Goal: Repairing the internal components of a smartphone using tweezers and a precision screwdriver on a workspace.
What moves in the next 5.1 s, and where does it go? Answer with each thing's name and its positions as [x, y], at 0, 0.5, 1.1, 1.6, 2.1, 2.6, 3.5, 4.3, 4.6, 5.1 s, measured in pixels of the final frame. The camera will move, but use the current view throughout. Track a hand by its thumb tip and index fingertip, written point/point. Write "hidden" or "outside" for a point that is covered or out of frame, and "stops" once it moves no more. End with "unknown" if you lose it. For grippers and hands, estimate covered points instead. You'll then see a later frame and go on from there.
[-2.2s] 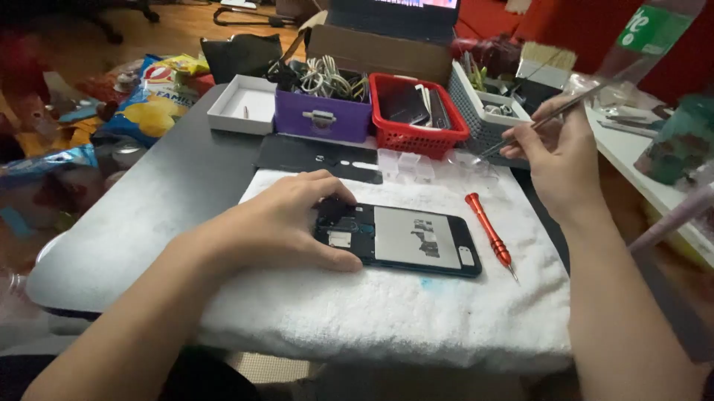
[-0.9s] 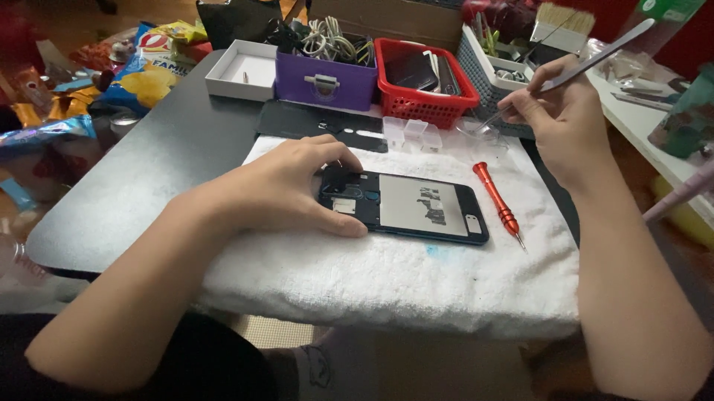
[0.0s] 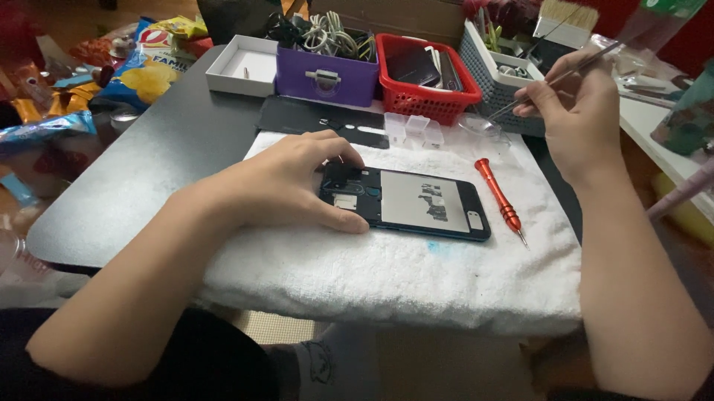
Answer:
long metal tweezers: [558, 80] [520, 69] [505, 81] [484, 99] [473, 102] [486, 105] [570, 137] [562, 162] stops
left hand: [361, 230]/[361, 175] [374, 126]/[386, 140] [375, 142]/[378, 142] [347, 88]/[354, 75] [349, 87]/[350, 69] [350, 96]/[354, 80] [364, 240]/[359, 132] [365, 239]/[363, 145] stops
right hand: [532, 82]/[545, 75] [503, 64]/[518, 58] [463, 88]/[479, 78] [459, 90]/[467, 94] [448, 89]/[440, 98] [449, 92]/[460, 102] [532, 141]/[537, 159] [527, 159]/[549, 172] [524, 161]/[544, 173] [527, 161]/[527, 174]

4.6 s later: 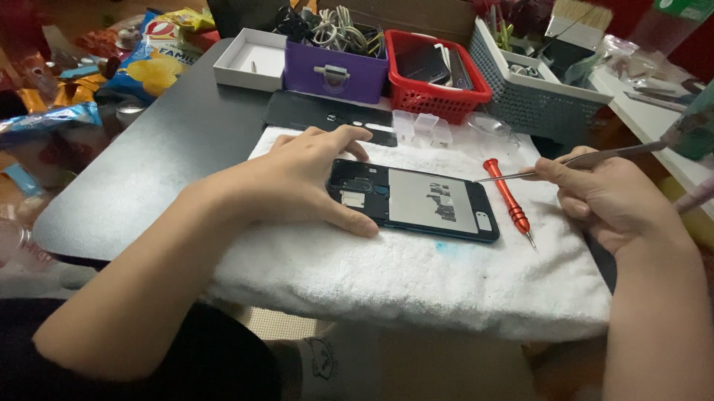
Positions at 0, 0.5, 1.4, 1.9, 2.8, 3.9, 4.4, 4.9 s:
long metal tweezers: [575, 163] [573, 163] [574, 158] [574, 158] [573, 158] [584, 76] [581, 74] [601, 82]
right hand: [535, 161]/[556, 174] [538, 161]/[537, 175] [536, 161]/[554, 168] [535, 162]/[551, 169] [538, 159]/[540, 170] [533, 91]/[549, 92] [529, 92]/[544, 93] [562, 85]/[569, 89]

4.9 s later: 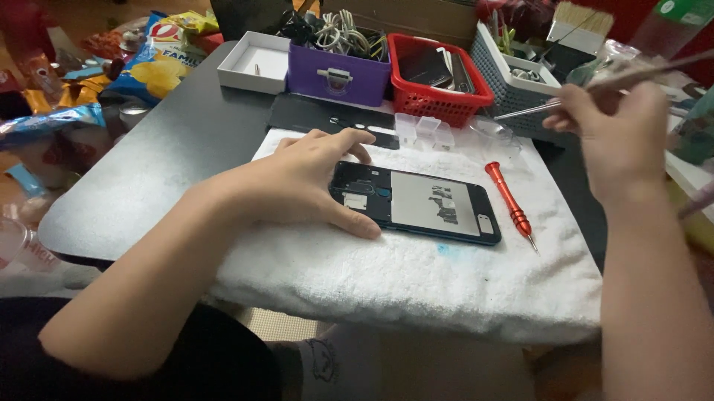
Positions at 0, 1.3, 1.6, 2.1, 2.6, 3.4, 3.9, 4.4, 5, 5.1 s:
long metal tweezers: [602, 87] [556, 167] [556, 169] [564, 165] [559, 166] [591, 89] [582, 87] [587, 90] stops
right hand: [564, 90]/[571, 94] [531, 167]/[525, 176] [531, 169]/[524, 179] [539, 164]/[530, 172] [532, 167]/[528, 174] [542, 93]/[563, 105] [531, 94]/[557, 101] [539, 92]/[557, 107] [542, 100]/[556, 118] [540, 100]/[554, 118]

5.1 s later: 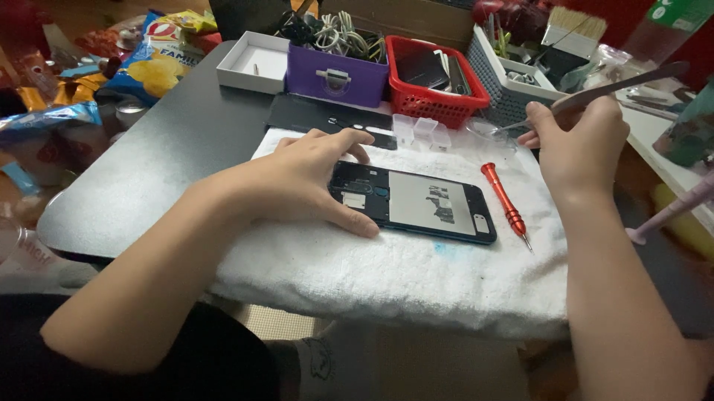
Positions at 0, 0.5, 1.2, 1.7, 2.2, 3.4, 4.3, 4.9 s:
long metal tweezers: [583, 97] [585, 97] [552, 89] [509, 89] [480, 89] [465, 89] [527, 91] [523, 93]
right hand: [535, 103]/[548, 120] [542, 100]/[552, 116] [513, 139]/[528, 136] [485, 144]/[502, 142] [467, 148]/[479, 140] [456, 151]/[482, 136] [496, 139]/[522, 133] [491, 144]/[502, 130]

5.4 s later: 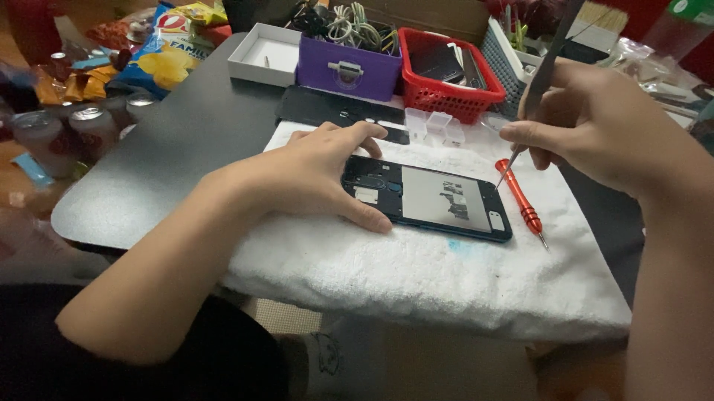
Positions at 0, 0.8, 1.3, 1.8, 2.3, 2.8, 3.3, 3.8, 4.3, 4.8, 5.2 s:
long metal tweezers: [540, 84] [541, 82] [558, 85] [603, 83] [604, 80] [600, 80] [606, 79] [602, 83] [598, 83] [596, 84] [612, 82]
right hand: [503, 138]/[517, 123] [505, 139]/[521, 125] [521, 131]/[533, 120] [589, 69]/[618, 63] [556, 86]/[570, 91] [550, 90]/[569, 92] [560, 88]/[577, 87] [551, 87]/[564, 96] [549, 88]/[563, 93] [548, 89]/[564, 101] [567, 79]/[582, 89]

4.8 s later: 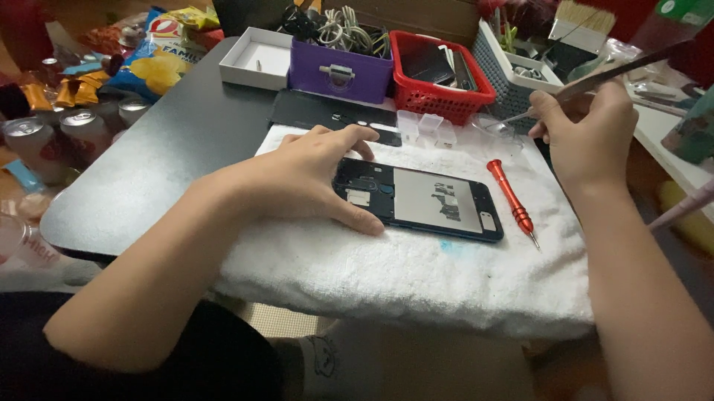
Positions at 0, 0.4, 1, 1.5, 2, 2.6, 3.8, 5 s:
long metal tweezers: [583, 86] [598, 84] [559, 88] [532, 124] [523, 104] [518, 102] [511, 101] [623, 87]
left hand: [379, 237]/[379, 145] [378, 236]/[378, 144] [388, 85]/[415, 122] [388, 96]/[403, 112] [389, 89]/[399, 104] [394, 85]/[401, 105] [389, 82]/[404, 98] [423, 155]/[411, 152]
right hand: [536, 91]/[552, 102] [554, 81]/[570, 91] [501, 56]/[553, 78] [463, 102]/[504, 102] [494, 83]/[496, 100] [504, 83]/[503, 93] [505, 89]/[510, 110] [597, 70]/[601, 78]

